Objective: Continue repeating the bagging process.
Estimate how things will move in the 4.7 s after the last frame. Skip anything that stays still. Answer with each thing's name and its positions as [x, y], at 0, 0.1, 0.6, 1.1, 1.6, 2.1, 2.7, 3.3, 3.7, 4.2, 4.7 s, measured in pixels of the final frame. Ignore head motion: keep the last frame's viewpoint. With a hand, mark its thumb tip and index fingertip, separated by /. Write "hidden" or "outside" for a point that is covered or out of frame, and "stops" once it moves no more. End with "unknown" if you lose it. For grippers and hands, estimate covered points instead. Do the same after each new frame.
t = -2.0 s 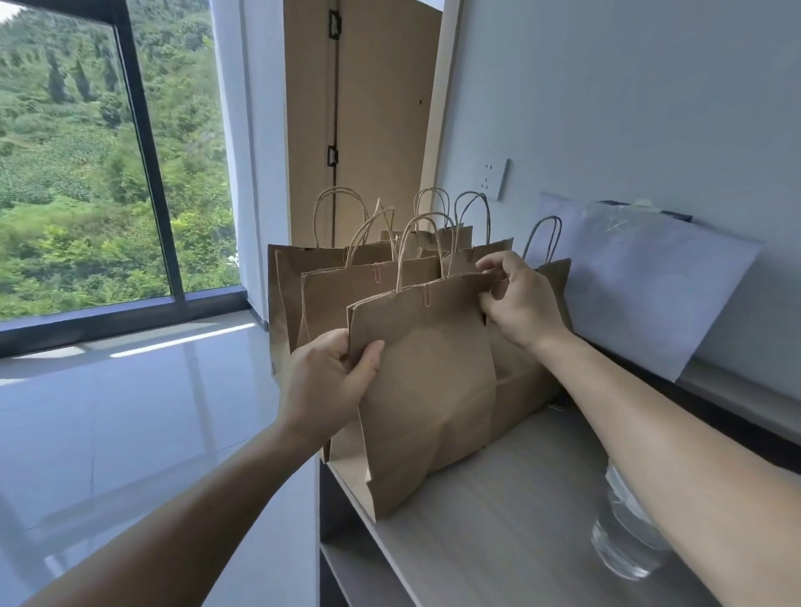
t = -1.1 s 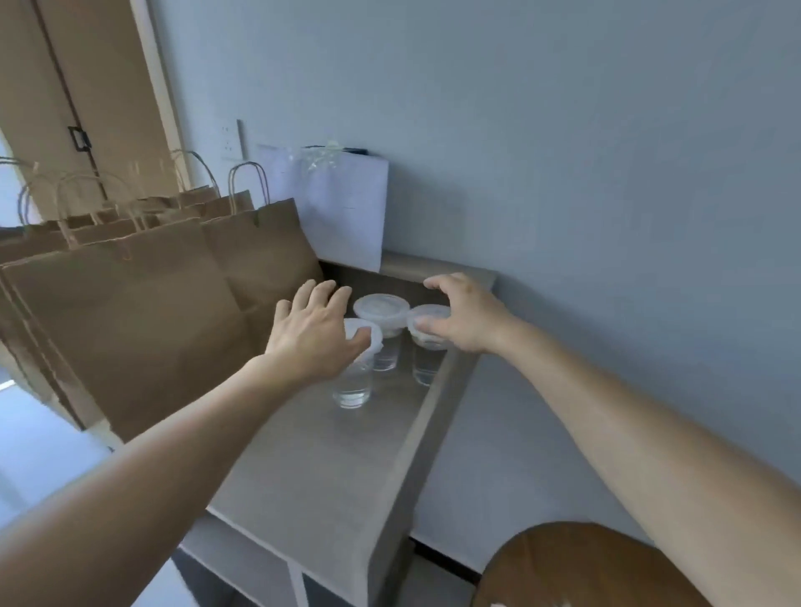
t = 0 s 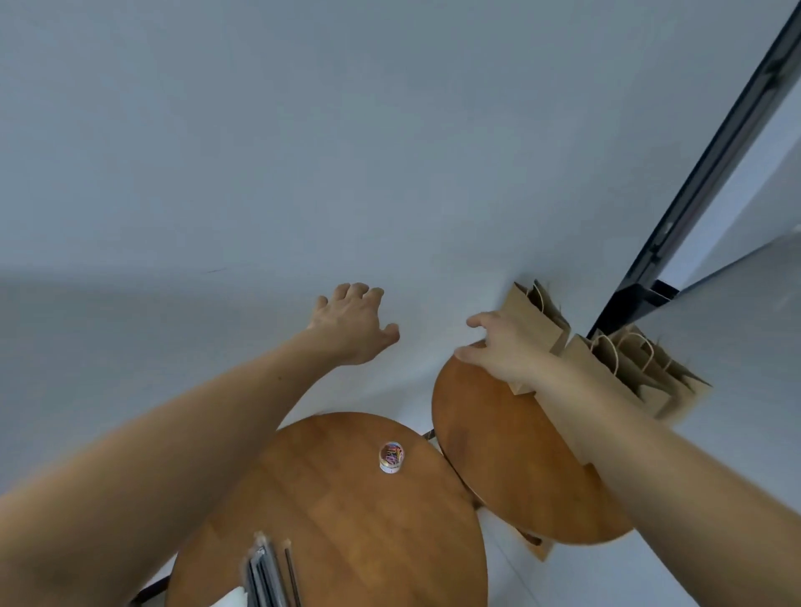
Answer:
brown paper bag with handles: [601, 388] [601, 388] [601, 388] [613, 384] [574, 436] [409, 468] [363, 509] [372, 518] [357, 535] [342, 516] [342, 516]
left hand: [396, 322]/[376, 287] [423, 322]/[402, 290] [554, 356]/[534, 333] [554, 372]/[533, 348] [501, 392]/[481, 365] [361, 454]/[338, 425] [381, 523]/[349, 558] [324, 568]/[330, 587] [336, 557]/[336, 586] [307, 522]/[272, 487] [72, 440]/[13, 385]
right hand: [454, 349]/[467, 321] [477, 349]/[489, 326] [613, 373]/[617, 366] [621, 404]/[625, 406] [571, 415]/[578, 417] [424, 459]/[433, 461] [372, 581]/[386, 553] [403, 497]/[409, 483] [414, 497]/[410, 491] [357, 442]/[347, 430] [156, 388]/[159, 358]

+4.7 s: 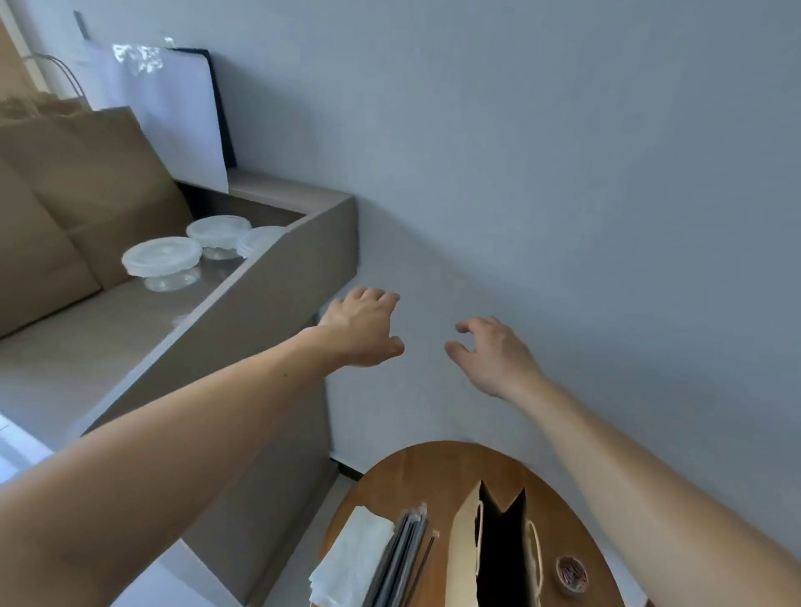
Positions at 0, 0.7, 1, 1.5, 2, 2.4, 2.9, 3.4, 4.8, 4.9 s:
brown paper bag with handles: [493, 551] [493, 551] [493, 551] [493, 551] [493, 551] [493, 551] [493, 551] [505, 601] [517, 586] [522, 590]
clear lidded plastic cup: [164, 264] [164, 264] [164, 264] [159, 294] [197, 236] [369, 211] [518, 405] [520, 507] hidden hidden
left hand: [397, 337]/[395, 291] [162, 235]/[156, 193] [111, 238]/[104, 199] [103, 249]/[97, 210] [161, 196]/[160, 166] [294, 203]/[295, 163] [451, 386]/[450, 346] [503, 581]/[467, 574] [478, 581]/[461, 584] [480, 596]/[469, 579]
right hand: [448, 339]/[459, 322] [222, 228]/[237, 209] [148, 269]/[170, 238] [131, 302]/[144, 249] [165, 235]/[203, 177] [344, 202]/[392, 148] [500, 406]/[533, 353] [509, 526]/[518, 449] outside/[489, 556] [484, 603]/[489, 556]

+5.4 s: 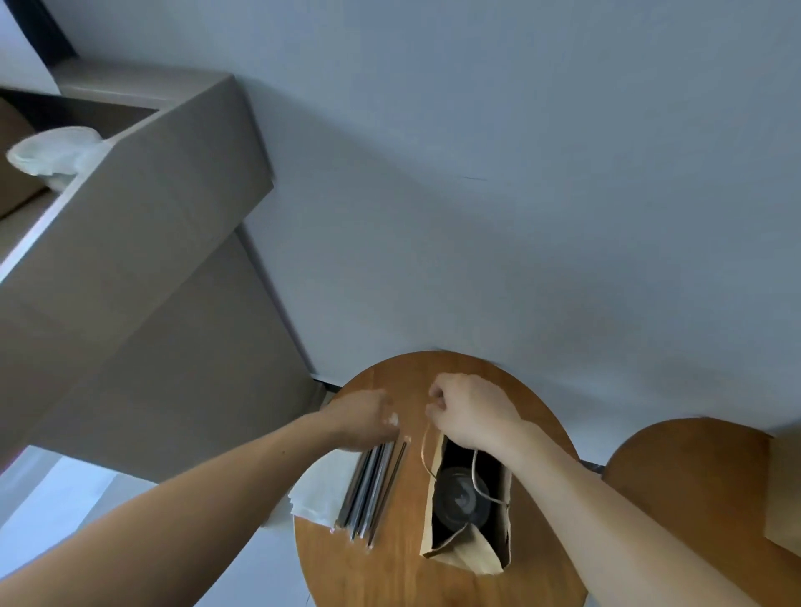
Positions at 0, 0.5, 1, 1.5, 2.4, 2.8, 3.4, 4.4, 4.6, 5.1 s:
white paper napkin: [324, 488] [324, 488] [324, 488] [318, 461] [325, 453] [339, 445] [368, 386] [520, 359] [485, 405] [456, 453]
wrapped black straw: [388, 492] [388, 492] [388, 492] [388, 492] [388, 489] [386, 457] [371, 405] [524, 361] [493, 408] [457, 437]
left hand: [397, 427]/[391, 410] [317, 422]/[324, 413] [302, 448]/[299, 434] [298, 452]/[298, 437] [322, 448]/[324, 452] [335, 438]/[339, 443] [377, 395]/[376, 394] [417, 488]/[436, 432] [458, 502]/[434, 476] [430, 467]/[424, 490]
right hand: [430, 400]/[430, 392] [362, 429]/[352, 431] [335, 460]/[345, 473] [350, 462]/[347, 477] [384, 497]/[383, 506] [376, 470]/[380, 476] [372, 414]/[371, 415] [511, 362]/[515, 361] [481, 405]/[489, 409] [462, 460]/[473, 478]

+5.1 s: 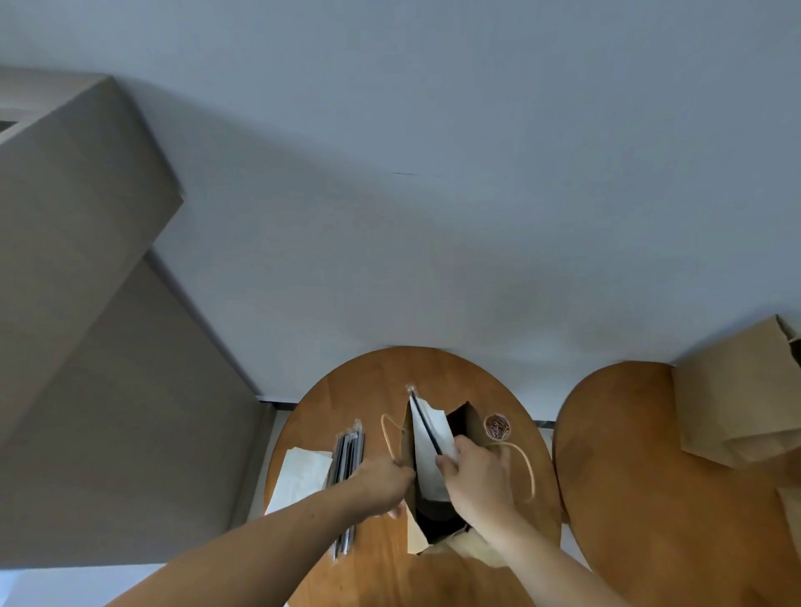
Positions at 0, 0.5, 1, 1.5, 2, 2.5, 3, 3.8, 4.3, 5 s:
brown paper bag with handles: [451, 494] [437, 484] [447, 487] [453, 483] [450, 479] [447, 480] [450, 484] [449, 490] [459, 503] [461, 499]
white paper napkin: [432, 448] [419, 442] [435, 446] [437, 454] [431, 487] [429, 493] [449, 477] hidden hidden hidden
wrapped black straw: [429, 432] [413, 436] [433, 452] [429, 453] [429, 473] [428, 452] [449, 478] hidden hidden hidden
left hand: [407, 466]/[406, 491] [412, 469]/[419, 492] [408, 470]/[410, 490] [407, 468]/[408, 489] [400, 475]/[399, 493] [412, 472]/[407, 486] [443, 493]/[430, 462] [440, 472]/[439, 479] [417, 512]/[424, 485] [451, 463]/[437, 475]
right hand: [437, 452]/[451, 467] [423, 469]/[431, 477] [432, 450]/[432, 456] [434, 467]/[435, 466] [438, 485]/[442, 476] [433, 447]/[441, 435] [478, 444]/[472, 455] [473, 469]/[461, 453] [489, 472]/[491, 467] [481, 464]/[491, 468]

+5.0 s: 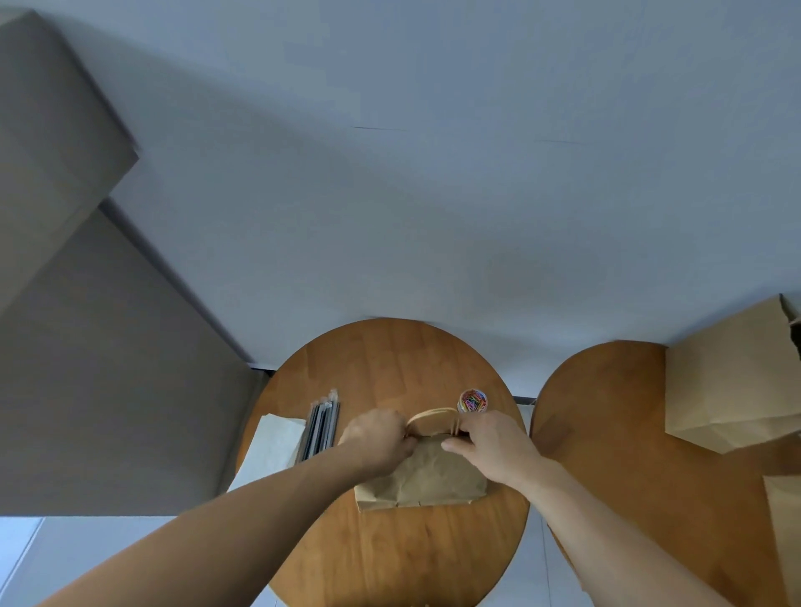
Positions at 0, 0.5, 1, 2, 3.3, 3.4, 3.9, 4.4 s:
brown paper bag with handles: [423, 471] [438, 462] [442, 449] [442, 455] [426, 472] stops
left hand: [411, 435]/[393, 447] [418, 426]/[399, 439] [424, 408]/[412, 419] [417, 422]/[404, 432] [417, 423]/[412, 431] stops
right hand: [441, 438]/[453, 442] [462, 403]/[461, 420] [482, 404]/[480, 415] [472, 402]/[475, 410] [434, 414]/[425, 406] [435, 415]/[431, 410] [436, 418]/[436, 419] [427, 427]/[431, 419]

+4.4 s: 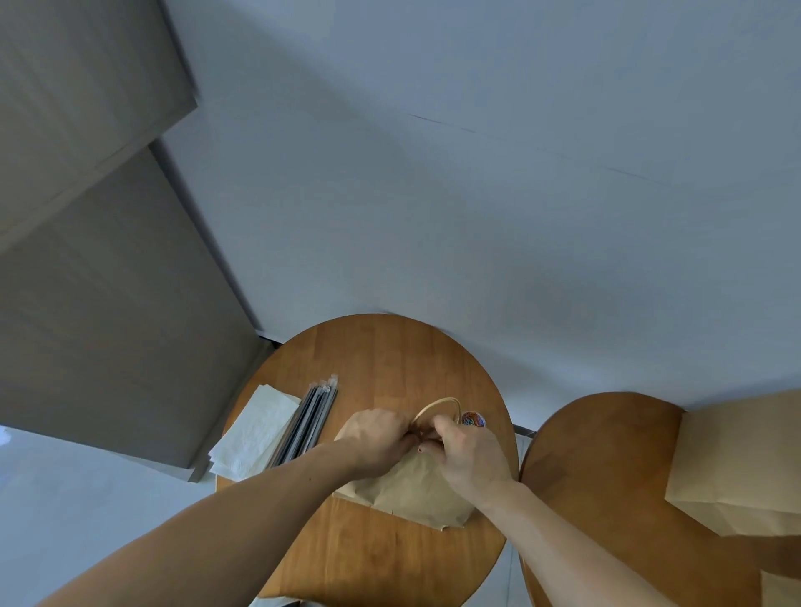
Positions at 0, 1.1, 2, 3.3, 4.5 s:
brown paper bag with handles: [411, 482] [411, 482] [361, 425] hidden outside
red paper clip: [423, 438] [420, 454] [361, 355] hidden outside
left hand: [415, 430]/[407, 435] [361, 464]/[368, 439] [279, 391]/[286, 393] unknown
right hand: [422, 435]/[427, 428] [457, 483]/[460, 464] [438, 381]/[441, 389] unknown

